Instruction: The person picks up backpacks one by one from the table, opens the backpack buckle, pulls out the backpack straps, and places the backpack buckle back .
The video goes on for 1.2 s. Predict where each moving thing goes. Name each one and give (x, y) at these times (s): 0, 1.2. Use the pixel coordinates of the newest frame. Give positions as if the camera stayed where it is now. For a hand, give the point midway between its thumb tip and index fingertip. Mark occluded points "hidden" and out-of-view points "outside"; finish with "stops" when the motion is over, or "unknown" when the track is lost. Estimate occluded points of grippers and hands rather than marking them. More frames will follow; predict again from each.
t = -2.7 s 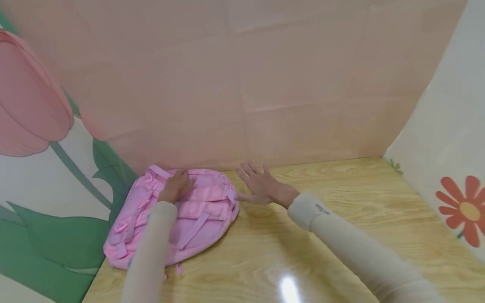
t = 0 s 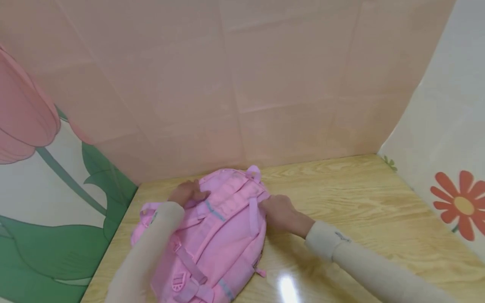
pink backpack: (212, 236) (245, 236)
left hand: (211, 187) (221, 199)

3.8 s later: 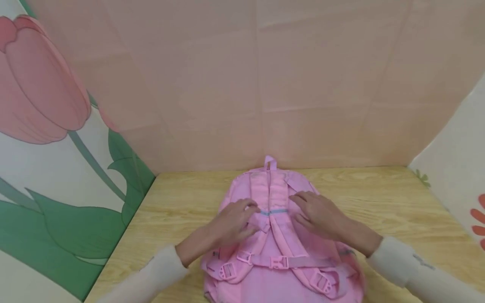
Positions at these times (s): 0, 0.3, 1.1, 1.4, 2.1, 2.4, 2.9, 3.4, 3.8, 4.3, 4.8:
left hand: (268, 218) (279, 258) (284, 261) stops
right hand: (301, 205) (296, 245) (295, 264) (297, 261) (299, 260) (298, 260) (298, 260) (297, 260) (298, 260) (300, 259) (307, 257)

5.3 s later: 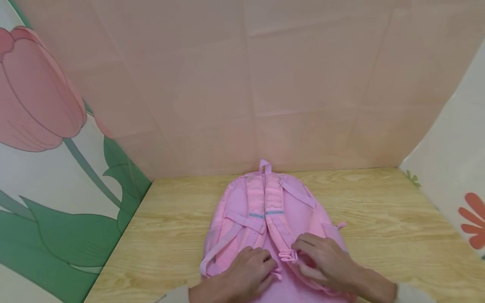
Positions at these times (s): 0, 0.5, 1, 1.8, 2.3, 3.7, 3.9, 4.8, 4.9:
left hand: (287, 273) (288, 275) (288, 243) (296, 252) (297, 250) (296, 252) stops

